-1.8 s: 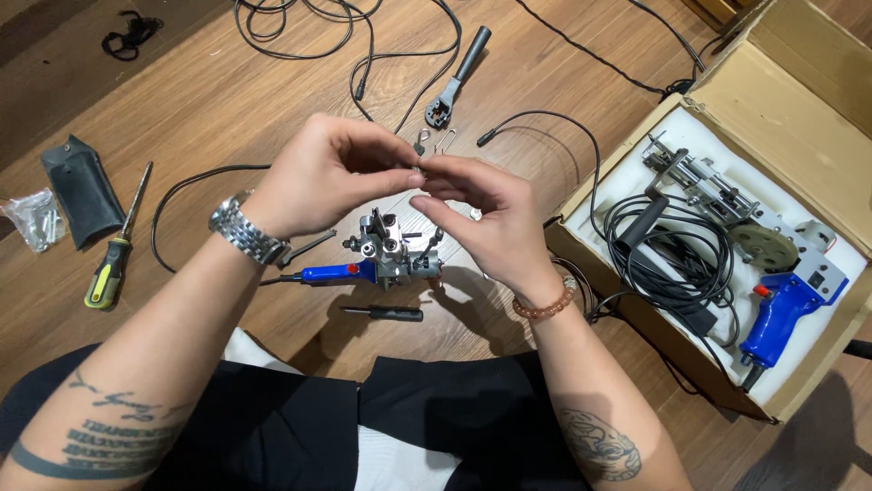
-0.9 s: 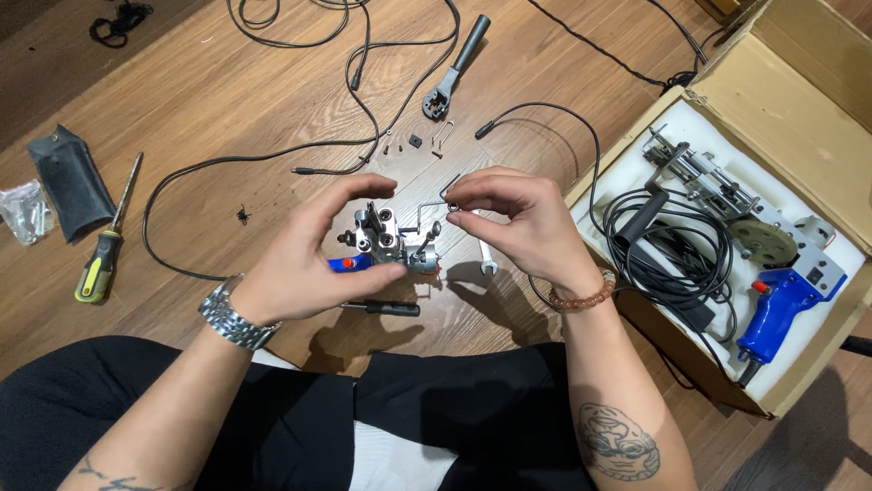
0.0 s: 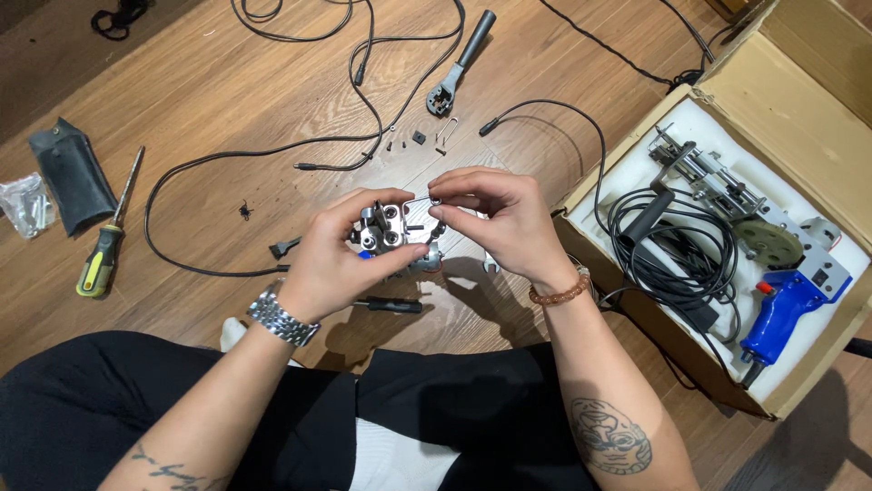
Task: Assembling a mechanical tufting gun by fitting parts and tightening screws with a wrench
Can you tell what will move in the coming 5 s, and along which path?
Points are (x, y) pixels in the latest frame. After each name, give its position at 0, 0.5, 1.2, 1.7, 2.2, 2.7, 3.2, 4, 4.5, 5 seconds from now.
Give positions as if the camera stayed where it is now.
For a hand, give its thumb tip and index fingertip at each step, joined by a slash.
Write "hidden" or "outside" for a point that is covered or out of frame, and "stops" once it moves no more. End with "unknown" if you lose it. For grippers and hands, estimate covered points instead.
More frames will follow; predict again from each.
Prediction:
small metal spacer ring: (436, 203) (434, 202) (425, 234) (415, 232) (412, 235) (421, 233) (418, 233) hidden hidden hidden
left hand: (420, 250)/(412, 193) (418, 239)/(416, 204) (414, 237)/(410, 214) (407, 249)/(409, 210) (407, 254)/(414, 214) (404, 255)/(408, 219) stops
right hand: (434, 214)/(431, 191) (436, 215)/(435, 190) (435, 244)/(427, 224) (422, 242)/(411, 218) (414, 249)/(408, 221) (429, 243)/(419, 224) (424, 235)/(416, 225) (430, 249)/(423, 221) (423, 249)/(425, 222) (419, 246)/(424, 224)

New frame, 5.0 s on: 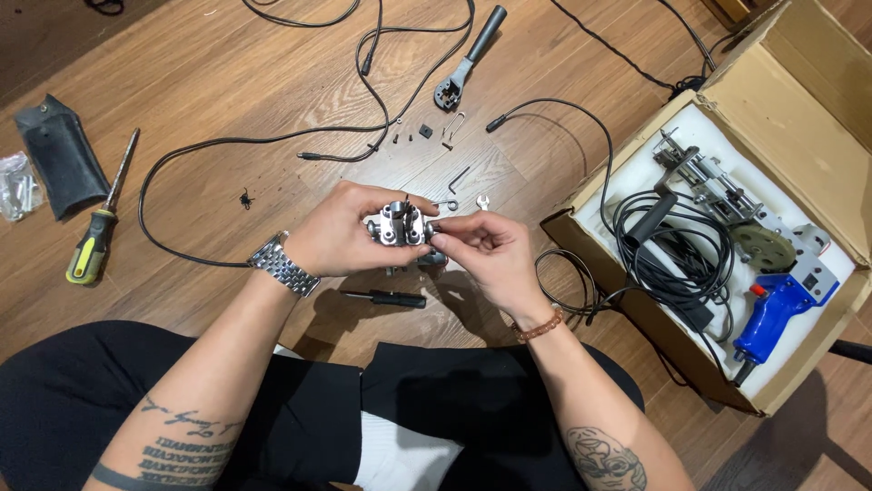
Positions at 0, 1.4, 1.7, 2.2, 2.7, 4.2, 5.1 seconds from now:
tufting gun with blue handle: (402, 236) (407, 243) (409, 243) (414, 228) (406, 194) (343, 230) (339, 222)
left hand: (423, 253)/(434, 216) (368, 284)/(372, 239) (359, 274)/(359, 251) (374, 274)/(373, 255) (410, 316)/(401, 284) (357, 213)/(376, 206) (332, 172)/(380, 221)
right hand: (436, 240)/(442, 218) (450, 252)/(459, 237) (447, 265)/(459, 226) (431, 276)/(435, 243) (432, 317)/(449, 228) (382, 177)/(391, 137) (377, 133)/(374, 128)

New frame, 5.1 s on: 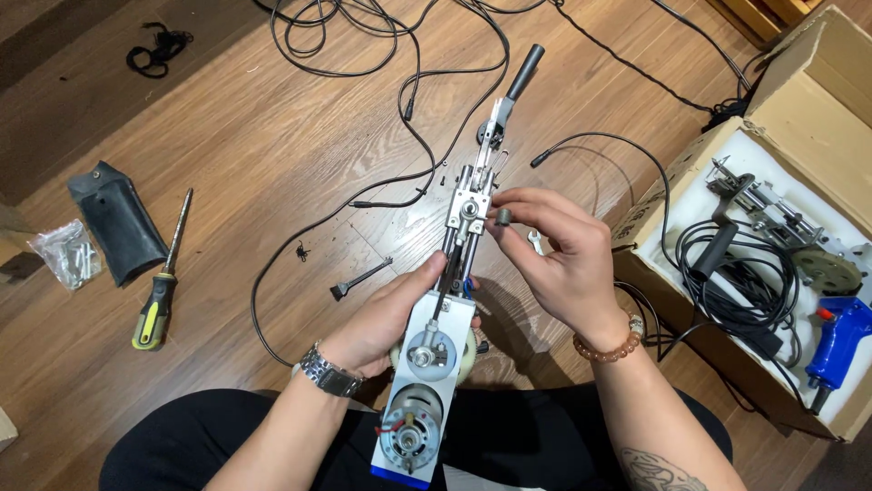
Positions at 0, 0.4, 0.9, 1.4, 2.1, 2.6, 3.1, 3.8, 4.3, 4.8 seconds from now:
left hand: (444, 258)/(479, 294) (434, 250)/(473, 290) (437, 254)/(471, 294) (443, 265)/(468, 290) (449, 276)/(469, 299) (451, 279)/(473, 302) (451, 281)/(460, 308) stops
right hand: (491, 220)/(490, 216) (483, 212)/(482, 203) (477, 228)/(476, 191) (476, 230)/(467, 209) (457, 242)/(449, 211) (470, 248)/(485, 217) (472, 243)/(482, 223) (472, 242)/(478, 222) (469, 242)/(477, 228) (478, 261)/(485, 224)

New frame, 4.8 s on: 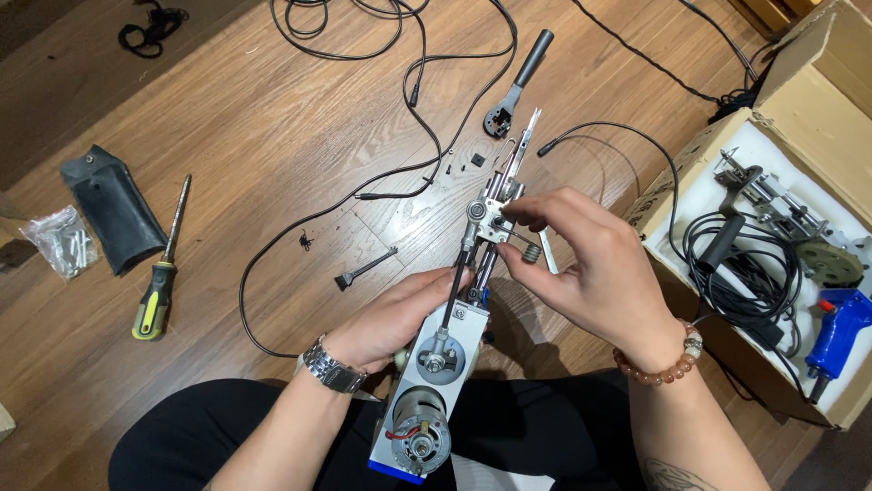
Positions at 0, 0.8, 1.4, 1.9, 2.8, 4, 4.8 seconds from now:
tufting gun with blue handle: (458, 307) (458, 305) (456, 304) (459, 307) (457, 304) (455, 296) (444, 293)
left hand: (467, 273)/(473, 303) (462, 267)/(487, 292) (461, 265)/(486, 288) (466, 277)/(482, 302) (470, 287)/(473, 305) (467, 290)/(476, 302) (456, 289)/(459, 299)
right hand: (500, 253)/(508, 214) (490, 272)/(495, 189) (508, 227)/(487, 205) (514, 225)/(489, 214) (508, 253)/(505, 222) (526, 263)/(525, 229) (551, 222)/(551, 203)

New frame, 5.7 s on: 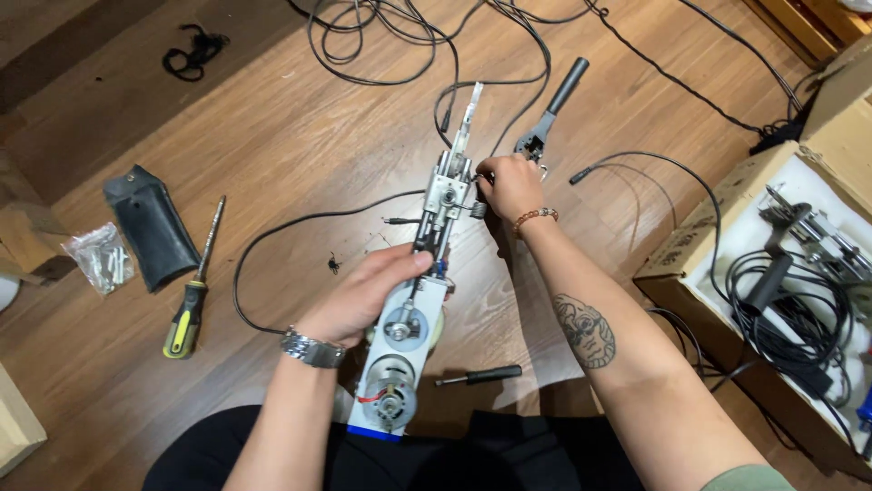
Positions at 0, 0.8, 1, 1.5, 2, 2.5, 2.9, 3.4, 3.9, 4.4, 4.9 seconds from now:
tufting gun with blue handle: (422, 280) (444, 300) (445, 304) (442, 306) stops
small metal nut: hidden (497, 201) (489, 215) (489, 213) (495, 213) (493, 215) stops
left hand: (425, 257)/(442, 270) (470, 267)/(473, 272) (474, 278)/(474, 280) (472, 273)/(470, 277) (472, 278)/(467, 280) (466, 281)/(462, 283) (464, 285)/(459, 284) (468, 286)/(460, 287) (466, 281)/(456, 294) stops
right hand: (484, 179)/(481, 174) (509, 217)/(498, 195) (508, 231)/(489, 219) (504, 229)/(496, 218) (509, 234)/(502, 223) (503, 235)/(499, 225) (491, 235)/(496, 231) (504, 234)/(500, 229) (494, 225)/(518, 249) (489, 228)/(513, 242) (484, 228)/(500, 231)

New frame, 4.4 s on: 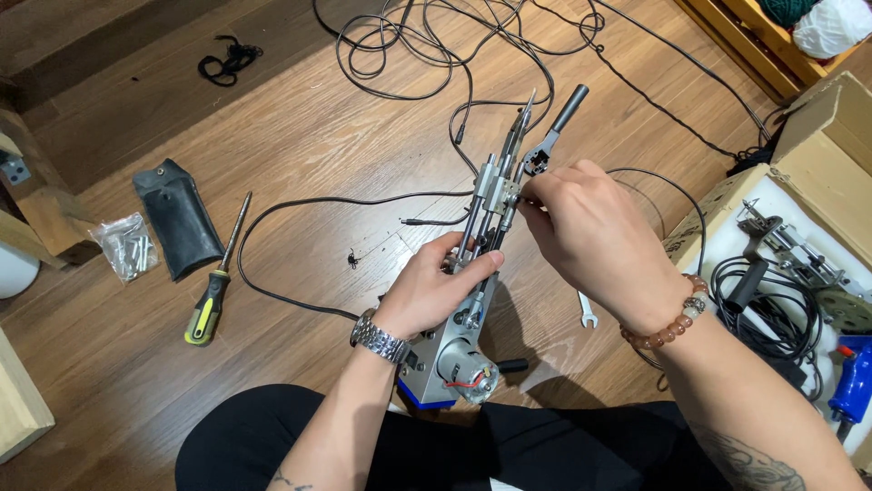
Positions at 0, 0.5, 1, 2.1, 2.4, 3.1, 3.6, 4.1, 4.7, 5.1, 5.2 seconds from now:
left hand: (500, 254)/(481, 267) (500, 254)/(485, 267) (500, 254)/(483, 269) (499, 253)/(483, 268) (496, 252)/(484, 262) (498, 252)/(482, 266) (498, 252)/(481, 264) (499, 253)/(481, 265) (499, 254)/(492, 248) (498, 253)/(486, 252) (496, 254)/(491, 244)
right hand: (519, 206)/(538, 220) (515, 206)/(527, 211) (522, 208)/(527, 207) (516, 203)/(529, 211) (513, 205)/(537, 215) (522, 207)/(526, 200) (523, 208)/(524, 203) (516, 202)/(534, 210) (516, 221)/(529, 197) stops

